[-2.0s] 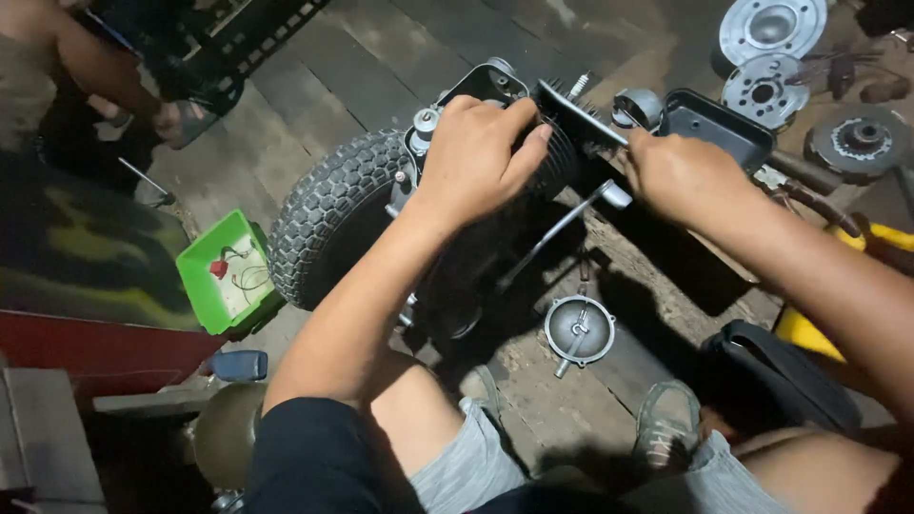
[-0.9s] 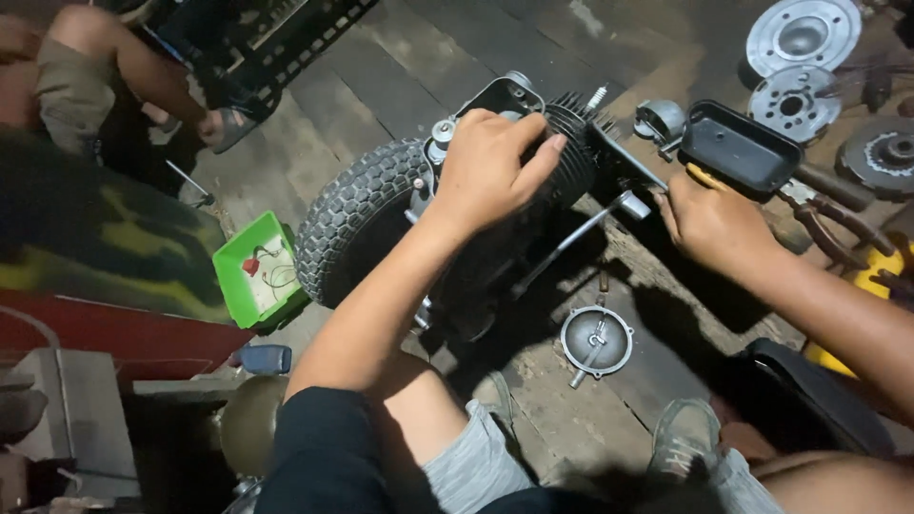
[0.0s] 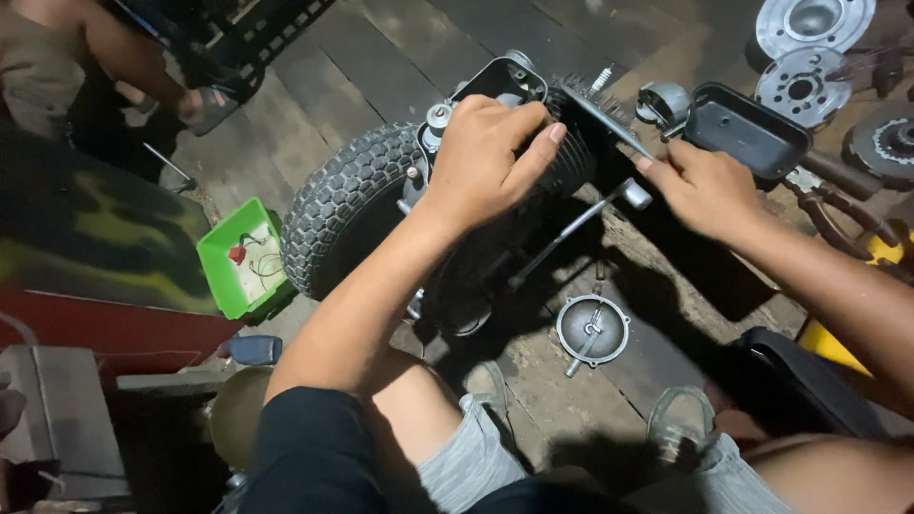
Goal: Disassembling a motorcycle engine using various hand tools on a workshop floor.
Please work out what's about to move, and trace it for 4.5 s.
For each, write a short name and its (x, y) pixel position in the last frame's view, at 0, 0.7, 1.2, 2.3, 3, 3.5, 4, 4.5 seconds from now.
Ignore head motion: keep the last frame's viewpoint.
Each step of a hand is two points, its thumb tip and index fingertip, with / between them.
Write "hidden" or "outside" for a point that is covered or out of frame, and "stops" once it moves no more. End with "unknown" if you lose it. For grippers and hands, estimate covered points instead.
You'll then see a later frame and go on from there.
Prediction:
wire brush with red handle: (614, 126) (611, 157) (617, 165) (617, 151) (621, 153) (606, 137) (618, 146) (629, 124)
right hand: (649, 163)/(670, 179) (644, 188)/(670, 199) (652, 195)/(676, 205) (653, 182)/(679, 194) (651, 185)/(676, 209) (637, 172)/(654, 207) (639, 212)/(638, 207) (644, 190)/(672, 177)

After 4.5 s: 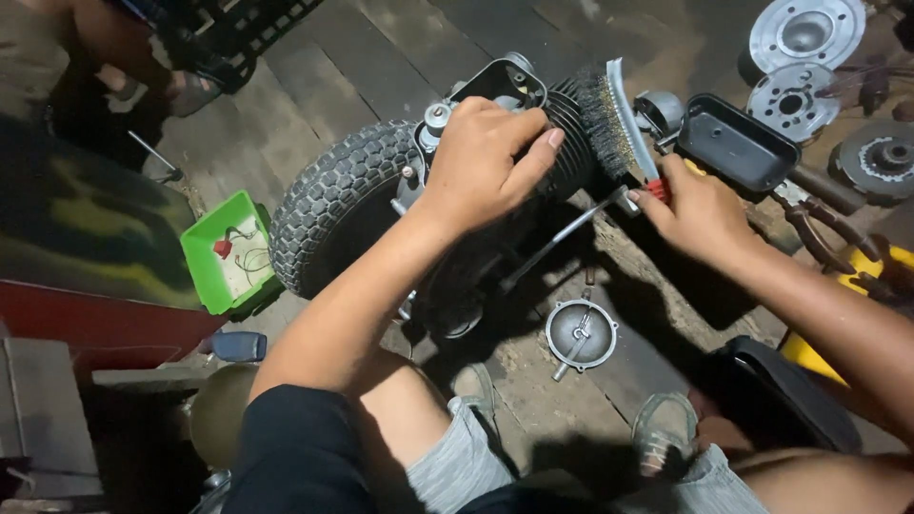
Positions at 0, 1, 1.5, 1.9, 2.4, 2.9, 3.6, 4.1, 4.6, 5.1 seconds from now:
wire brush with red handle: (628, 131) (619, 135) (623, 135) (611, 124) (610, 119) (635, 157) (638, 164) (603, 203) (611, 213) (492, 283)
left hand: (553, 136)/(535, 150) (557, 138)/(539, 149) (551, 134)/(533, 146) (549, 131)/(527, 150) (558, 141)/(540, 158) (556, 128)/(546, 136) (560, 130)/(553, 127) (546, 124)/(538, 127) stops
right hand: (640, 197)/(668, 185) (649, 183)/(672, 184) (641, 188)/(665, 189) (633, 176)/(659, 176) (632, 172)/(657, 178) (631, 207)/(639, 218) (618, 218)/(622, 227) (587, 254)/(574, 259) (595, 259)/(574, 270) (481, 331)/(479, 340)

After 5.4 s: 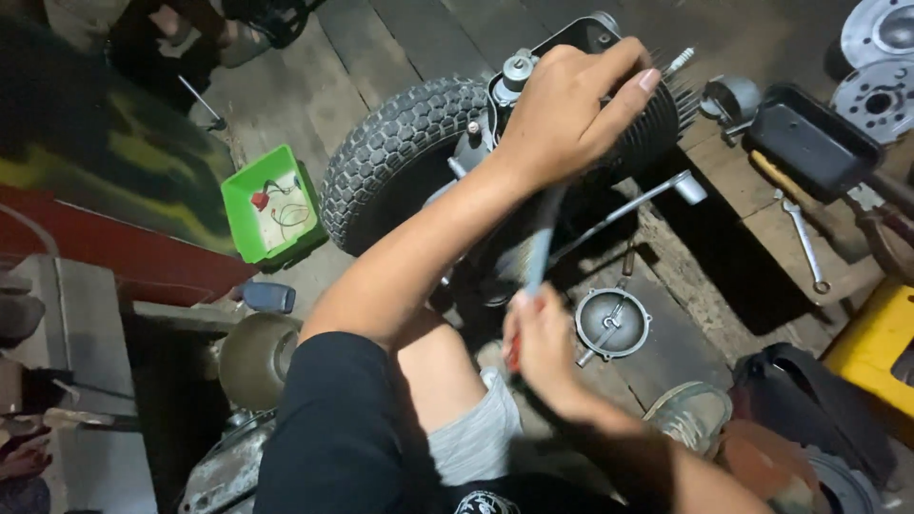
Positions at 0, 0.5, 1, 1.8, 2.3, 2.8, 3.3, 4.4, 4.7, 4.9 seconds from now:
wire brush with red handle: (536, 257) (528, 261) (571, 219) (575, 209) (542, 239) (580, 208) (540, 233) (531, 247) (551, 227) (537, 245)
left hand: (647, 75)/(636, 85) (646, 73)/(634, 85) (648, 77)/(637, 85) (659, 75)/(643, 86) (559, 71)/(579, 70) (562, 73)/(578, 88) (562, 68)/(578, 84) (560, 66)/(578, 85) (560, 67)/(574, 82) (556, 69)/(570, 89)
right hand: (525, 298)/(517, 306) (523, 308)/(505, 322) (563, 245)/(535, 264) (557, 246)/(532, 259) (530, 282)/(509, 296) (565, 242)/(537, 252) (523, 278)/(504, 289) (514, 294)/(500, 304) (532, 275)/(519, 287) (527, 289)/(520, 294)

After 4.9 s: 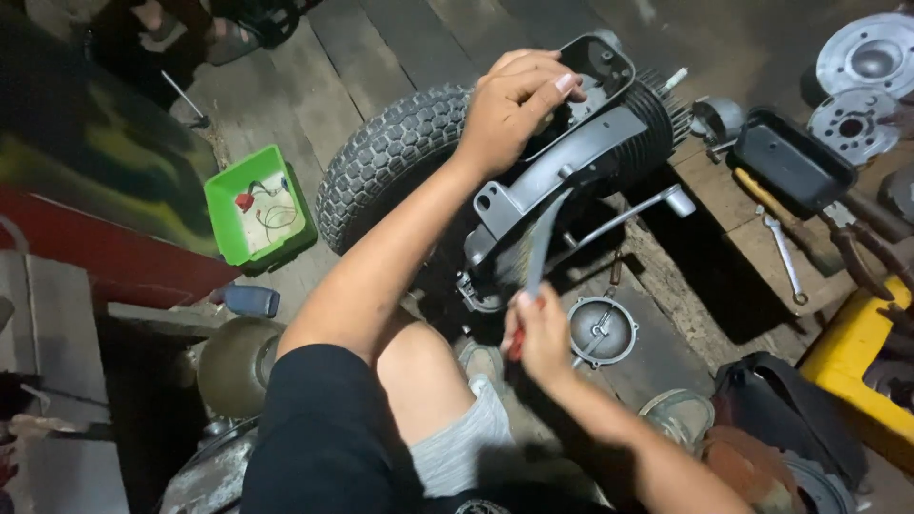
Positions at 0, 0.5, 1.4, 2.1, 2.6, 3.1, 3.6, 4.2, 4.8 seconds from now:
wire brush with red handle: (536, 254) (539, 254) (752, 135) (618, 156) (660, 136) (682, 128) (682, 135) (680, 128) (660, 136)
small cream cylindrical cap: hidden hidden (536, 121) (536, 121) (536, 121) (536, 121) (536, 121) (539, 92) (580, 68)
left hand: (564, 84)/(575, 103) (560, 89)/(572, 104) (524, 72)/(575, 60) (512, 62)/(573, 56) (510, 62)/(574, 56) (516, 63)/(575, 66) (526, 116)/(525, 85) (534, 115)/(536, 76) (576, 99)/(579, 59)
right hand: (526, 298)/(518, 303) (525, 297)/(519, 299) (778, 189)/(779, 167) (690, 103)/(703, 137) (736, 91)/(750, 117) (755, 98)/(764, 117) (763, 115)/(764, 126) (762, 109)/(763, 131) (745, 115)/(760, 135)

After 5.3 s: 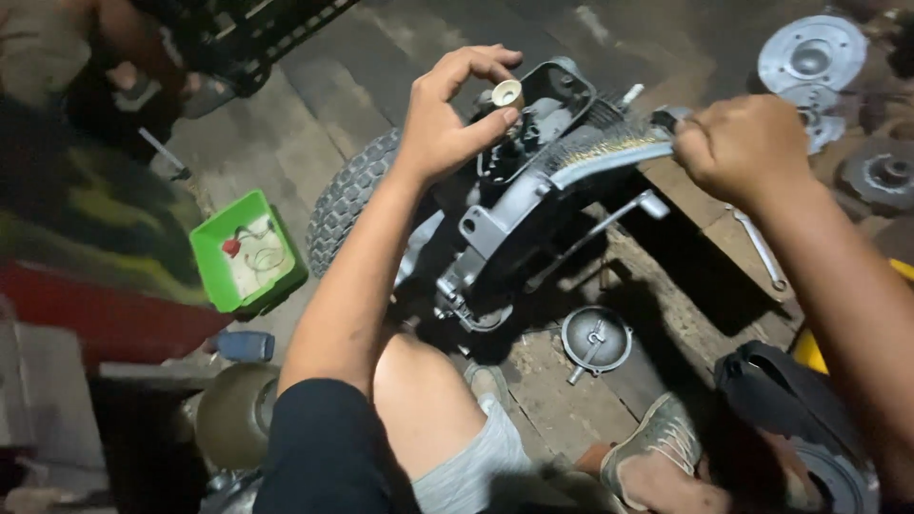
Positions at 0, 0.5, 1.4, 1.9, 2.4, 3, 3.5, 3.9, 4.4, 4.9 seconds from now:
wire brush with red handle: (617, 154) (632, 144) (645, 137) (616, 157) (626, 140) (627, 140) (603, 164) (623, 146) (600, 165) (624, 148)
small cream cylindrical cap: (506, 94) (505, 128) (511, 131) (506, 134) (509, 133) (511, 128) (506, 123) (505, 124) (507, 129) (510, 139)
left hand: (511, 119)/(505, 89) (502, 151)/(501, 120) (506, 154)/(506, 123) (505, 155)/(504, 127) (511, 155)/(509, 128) (513, 150)/(510, 124) (506, 146)/(505, 119) (505, 147)/(503, 120) (507, 153)/(503, 122) (503, 156)/(503, 130)
right hand: (693, 126)/(710, 150) (712, 120)/(716, 137) (720, 104)/(730, 123) (686, 129)/(696, 148) (701, 120)/(699, 124) (703, 122)/(705, 130) (668, 128)/(702, 161) (691, 119)/(710, 134) (673, 129)/(698, 151) (703, 106)/(742, 140)

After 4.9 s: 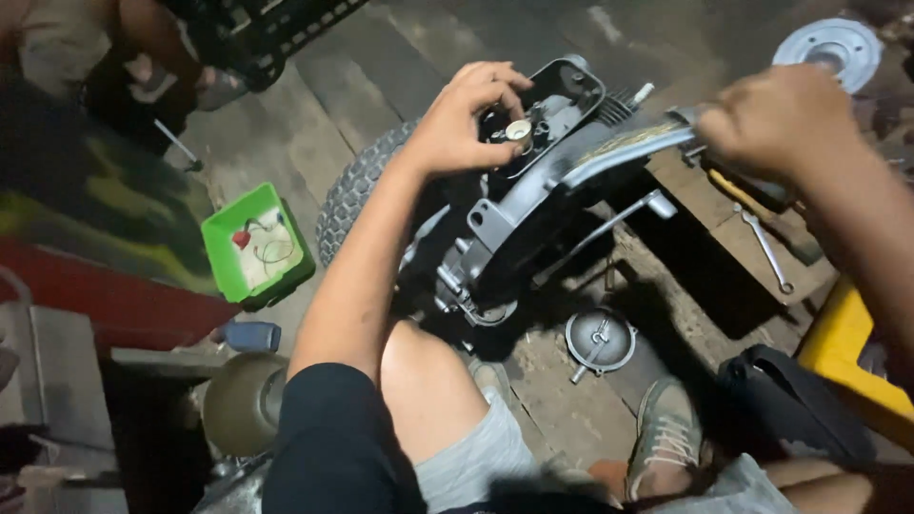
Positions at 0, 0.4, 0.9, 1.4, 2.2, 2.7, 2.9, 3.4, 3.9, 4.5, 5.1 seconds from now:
wire brush with red handle: (633, 146) (643, 137) (634, 140) (632, 157) (640, 135) (697, 141) (667, 126) (622, 159) (762, 117) (830, 134) (830, 134)
small cream cylindrical cap: (518, 131) (512, 135) (512, 135) (512, 135) (512, 116) (540, 113) (547, 108) (613, 102) (811, 12) outside outside
left hand: (511, 149)/(512, 123) (502, 157)/(503, 126) (495, 164)/(505, 124) (508, 159)/(514, 117) (510, 137)/(509, 110) (539, 136)/(538, 107) (547, 132)/(546, 105) (611, 125)/(614, 93) (820, 17)/(790, 9) outside outside
right hand: (714, 104)/(752, 140) (729, 105)/(751, 123) (719, 98)/(746, 119) (706, 102)/(751, 143) (725, 100)/(755, 121) (759, 130)/(775, 154) (721, 131)/(713, 150) (702, 146)/(703, 152) (832, 142)/(822, 169) outside outside

